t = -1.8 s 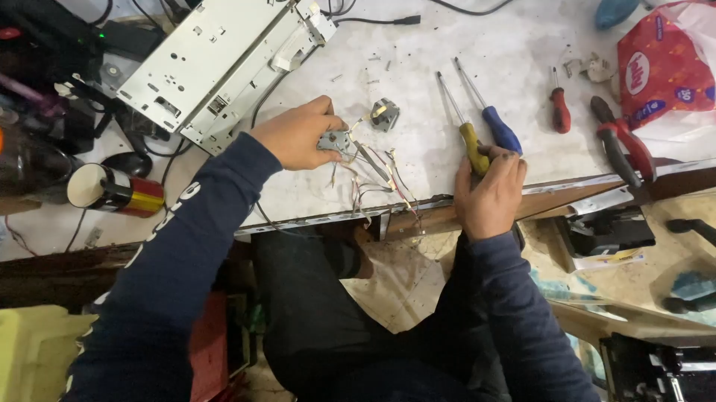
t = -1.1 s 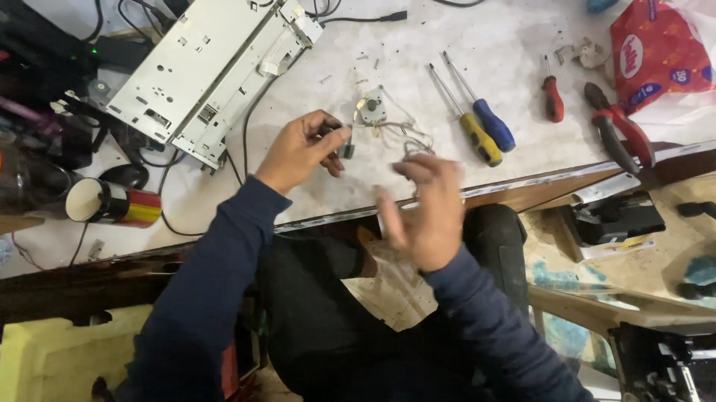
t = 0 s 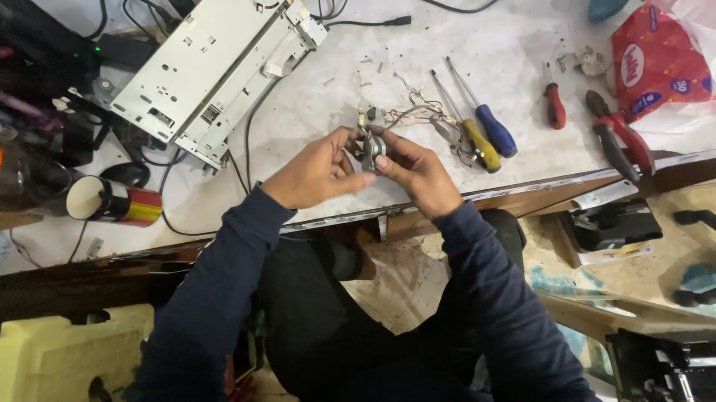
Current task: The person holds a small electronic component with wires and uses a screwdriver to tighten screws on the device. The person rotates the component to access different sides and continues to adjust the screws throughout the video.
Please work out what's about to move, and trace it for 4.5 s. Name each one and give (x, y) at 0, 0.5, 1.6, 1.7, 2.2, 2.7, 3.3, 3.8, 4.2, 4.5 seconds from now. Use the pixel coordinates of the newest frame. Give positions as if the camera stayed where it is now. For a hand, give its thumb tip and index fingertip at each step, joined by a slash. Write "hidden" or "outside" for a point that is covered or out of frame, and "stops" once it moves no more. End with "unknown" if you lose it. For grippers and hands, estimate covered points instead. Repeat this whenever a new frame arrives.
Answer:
round motor half with white connector: (373, 116) (373, 116) (373, 116) (373, 116) hidden hidden (385, 155) (373, 152) (378, 152) (384, 151)
bundle of thin coloured wires: (422, 116) (421, 113) (429, 114) (426, 118) (415, 124) (404, 115) (406, 110) (387, 91) stops
left hand: (372, 182)/(363, 148) (371, 180)/(364, 152) (365, 168)/(370, 137) (367, 174)/(370, 147) (362, 185)/(371, 157) (364, 185)/(374, 144) (368, 168)/(369, 138) (362, 142)/(355, 152) (361, 139)/(354, 164) (369, 134)/(361, 161)
right hand: (374, 156)/(370, 129) (367, 162)/(363, 143) (377, 149)/(379, 167) (374, 152)/(381, 174) (373, 171)/(385, 181) (380, 157)/(383, 184) (393, 144)/(386, 190) (361, 162)/(365, 125) (364, 172)/(374, 138) (370, 167)/(381, 141)

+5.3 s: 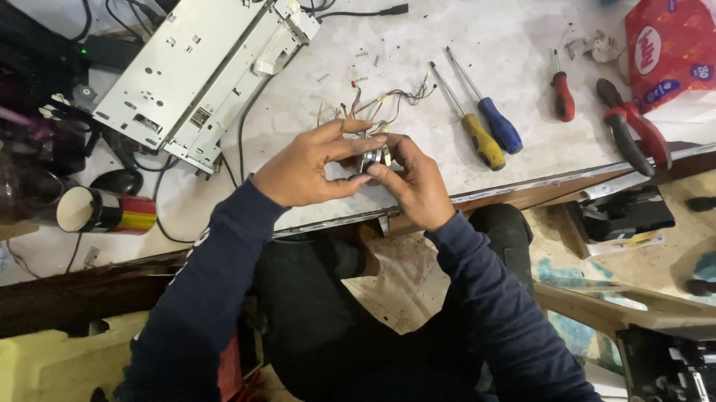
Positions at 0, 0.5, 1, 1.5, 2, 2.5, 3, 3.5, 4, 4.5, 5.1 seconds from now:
small metal motor with mounting plate: (367, 160) (368, 159) (370, 157) (369, 157) (372, 154) (374, 157) (369, 153) (368, 146) stops
left hand: (362, 178)/(383, 141) (363, 176)/(375, 149) (375, 176)/(372, 141) (376, 174)/(365, 155) (379, 168)/(362, 154) (376, 174)/(375, 149) (373, 169)/(374, 137) (372, 165)/(368, 136) (373, 161)/(369, 132) (371, 165)/(371, 133) (375, 162)/(365, 130)
right hand: (373, 166)/(377, 141) (371, 165)/(375, 140) (385, 150)/(376, 146) (377, 153)/(373, 156) (375, 149)/(371, 147) (392, 146)/(377, 152) (390, 146)/(377, 143) (386, 148)/(375, 132) (382, 157)/(381, 129) (376, 171)/(381, 131) (383, 163)/(382, 128)

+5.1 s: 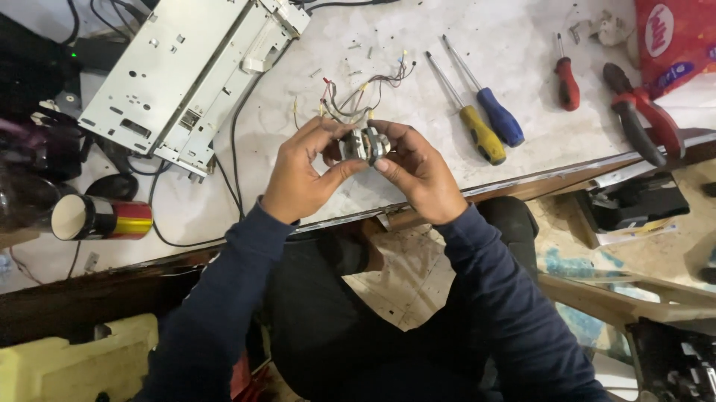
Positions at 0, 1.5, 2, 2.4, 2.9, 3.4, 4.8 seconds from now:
round motor half with white connector: (375, 145) (378, 140) (380, 139) (380, 140) (362, 133) (355, 132) (368, 141)
left hand: (366, 162)/(354, 129) (365, 166)/(369, 127) (361, 170)/(378, 147) (373, 159)/(347, 107) (336, 140)/(347, 119) (328, 128)/(343, 121) (347, 155)/(348, 123)
right hand: (375, 163)/(373, 126) (381, 147)/(366, 124) (385, 148)/(376, 115) (378, 153)/(376, 117) (383, 137)/(378, 140) (382, 137)/(378, 142) (375, 146)/(377, 125)

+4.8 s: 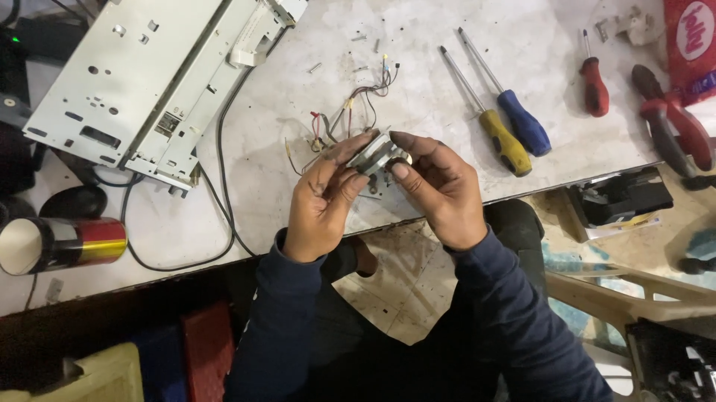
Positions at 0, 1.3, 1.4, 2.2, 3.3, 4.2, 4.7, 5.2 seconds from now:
small metal motor with mounting plate: (371, 153) (375, 164) (374, 163) (381, 165) (376, 172) (379, 169) (384, 170) (386, 170)
round motor half with white connector: (386, 160) (400, 159) (400, 160) (400, 160) (392, 169) (395, 165) (400, 166) (402, 165)
left hand: (363, 176)/(363, 138) (384, 189)/(356, 138) (385, 192)/(359, 141) (366, 178)/(369, 156) (356, 177)/(368, 172) (362, 165)/(363, 185) (369, 164)/(357, 196) (372, 173)/(374, 176)
right hand: (394, 165)/(397, 140) (393, 179)/(386, 131) (389, 183)/(386, 134) (401, 180)/(399, 140) (390, 191)/(389, 157) (394, 189)/(386, 159) (396, 188)/(389, 155) (405, 174)/(387, 147)

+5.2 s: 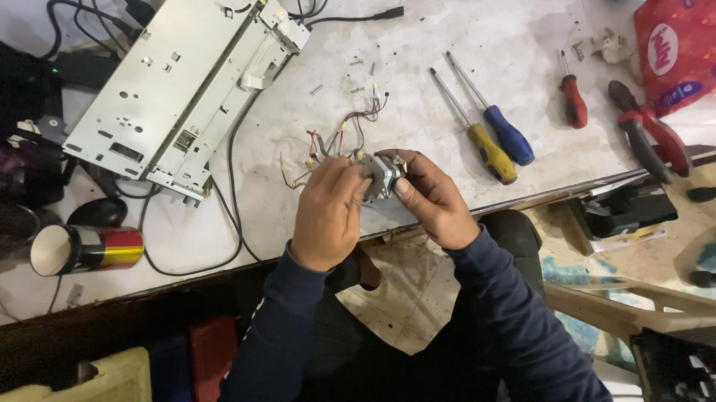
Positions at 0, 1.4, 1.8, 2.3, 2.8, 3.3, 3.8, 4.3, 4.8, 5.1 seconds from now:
left hand: (365, 179)/(368, 182) (379, 173)/(366, 182) (374, 161)/(359, 189) (361, 158)/(359, 191) (366, 173)/(370, 162) (372, 174)/(363, 182) (388, 184)/(364, 153) (380, 200)/(368, 144) (378, 199)/(369, 146) (378, 204)/(365, 150)
right hand: (396, 179)/(380, 157) (403, 174)/(383, 148) (397, 185)/(389, 153) (401, 181)/(391, 146) (401, 180)/(392, 147) (401, 181)/(388, 148) (399, 181)/(389, 150) (393, 188)/(386, 160) (397, 178)/(381, 153) (387, 186)/(376, 157)

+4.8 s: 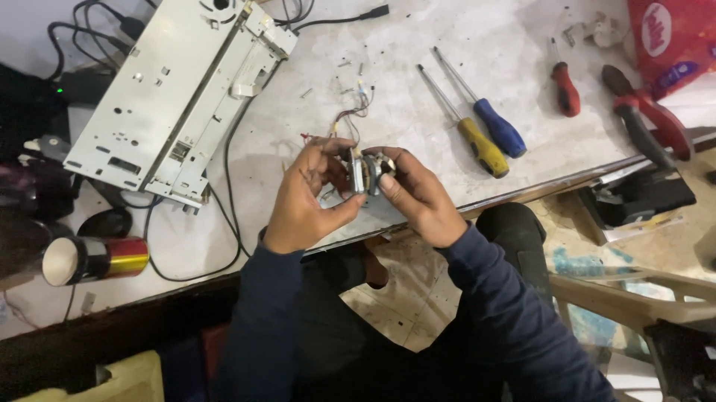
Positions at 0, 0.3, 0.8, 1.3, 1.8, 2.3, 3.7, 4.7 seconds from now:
small metal motor with mounting plate: (358, 173) (354, 175) (355, 183) (358, 182) (356, 180) (353, 180) (374, 180) (373, 171)
left hand: (365, 198)/(353, 147) (365, 203)/(349, 150) (363, 203)/(353, 157) (364, 198)/(355, 161) (358, 202)/(347, 159) (357, 205)/(345, 156) (386, 195)/(389, 145) (381, 194)/(377, 134)
right hand: (380, 177)/(365, 153) (370, 185)/(360, 158) (372, 189)/(361, 160) (374, 186)/(362, 159) (374, 193)/(372, 162) (369, 197)/(372, 166) (389, 173)/(368, 146) (398, 158)/(370, 145)

